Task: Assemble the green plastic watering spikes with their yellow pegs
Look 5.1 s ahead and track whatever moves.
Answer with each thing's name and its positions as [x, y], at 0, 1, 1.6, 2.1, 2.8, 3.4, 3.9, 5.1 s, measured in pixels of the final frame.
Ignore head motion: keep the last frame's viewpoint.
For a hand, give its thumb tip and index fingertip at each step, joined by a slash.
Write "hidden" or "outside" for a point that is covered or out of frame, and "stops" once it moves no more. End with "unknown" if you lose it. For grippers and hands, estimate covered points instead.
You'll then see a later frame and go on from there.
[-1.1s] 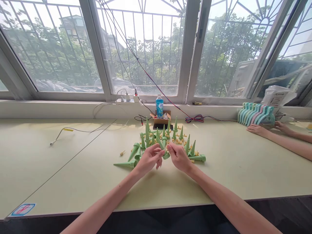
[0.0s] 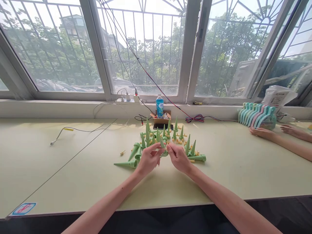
green plastic watering spike: [163, 148] [163, 147] [164, 147] [163, 148] [164, 147] [163, 146] [163, 146] [166, 158]
small yellow peg: [166, 147] [163, 154] [163, 154] [164, 152] [164, 153] [165, 149] [166, 145] [169, 141]
left hand: [165, 149]/[166, 149] [166, 150]/[169, 154] [165, 150]/[169, 152] [165, 147]/[164, 157] [165, 149]/[164, 158] [165, 148]/[163, 156] [167, 153]/[162, 136] [171, 159]/[170, 156]
right hand: [167, 147]/[172, 155] [163, 154]/[170, 160] [163, 154]/[169, 161] [162, 153]/[170, 156] [162, 155]/[169, 158] [163, 151]/[170, 156] [167, 146]/[170, 153] [172, 144]/[169, 139]

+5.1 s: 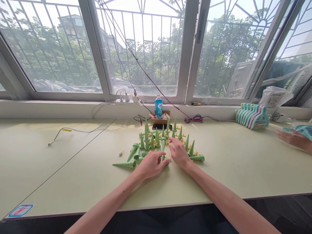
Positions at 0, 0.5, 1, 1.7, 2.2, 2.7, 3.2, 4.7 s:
green plastic watering spike: [164, 159] [165, 160] [165, 160] [165, 160] [165, 160] [165, 160] [164, 159] [162, 152]
small yellow peg: hidden hidden [169, 148] [165, 149] [162, 150] [162, 147] [167, 143] [167, 142]
left hand: [170, 160]/[169, 156] [167, 155]/[166, 159] [167, 155]/[165, 160] [165, 153]/[165, 154] [164, 152]/[165, 154] [162, 149]/[162, 154] [170, 160]/[168, 159] [165, 157]/[166, 148]
right hand: [171, 145]/[168, 140] [170, 149]/[165, 144] [170, 151]/[166, 148] [166, 147]/[167, 150] [163, 147]/[165, 151] [163, 149]/[164, 150] [169, 142]/[168, 147] [170, 142]/[168, 145]

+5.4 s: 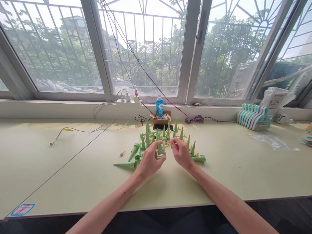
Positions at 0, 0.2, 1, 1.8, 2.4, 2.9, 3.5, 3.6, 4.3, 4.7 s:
green plastic watering spike: [160, 149] [160, 149] [159, 145] [158, 143] stops
left hand: [164, 154]/[164, 144] [164, 154]/[164, 145] [164, 148]/[162, 140] [165, 146]/[163, 150] [163, 145]/[162, 150] [163, 145]/[162, 151] [164, 146]/[163, 151] [165, 146]/[163, 151] [165, 147]/[163, 154] [163, 145]/[163, 151]
right hand: [172, 142]/[170, 146] [170, 143]/[169, 147] [167, 146]/[166, 148] [166, 147]/[165, 149] [165, 148]/[164, 149] [165, 148]/[164, 150] [166, 147]/[168, 153] [166, 146]/[168, 154] [166, 146]/[169, 157] [165, 149]/[166, 152]

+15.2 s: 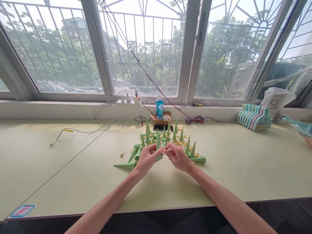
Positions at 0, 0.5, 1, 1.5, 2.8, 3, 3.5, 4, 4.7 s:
green plastic watering spike: [158, 144] [158, 144] [158, 144] [158, 144] [159, 150] stops
left hand: [164, 148]/[163, 153] [164, 148]/[163, 153] [164, 148]/[163, 153] [164, 149]/[162, 154] [164, 154]/[168, 150] [163, 154]/[168, 149] [164, 154]/[168, 151] stops

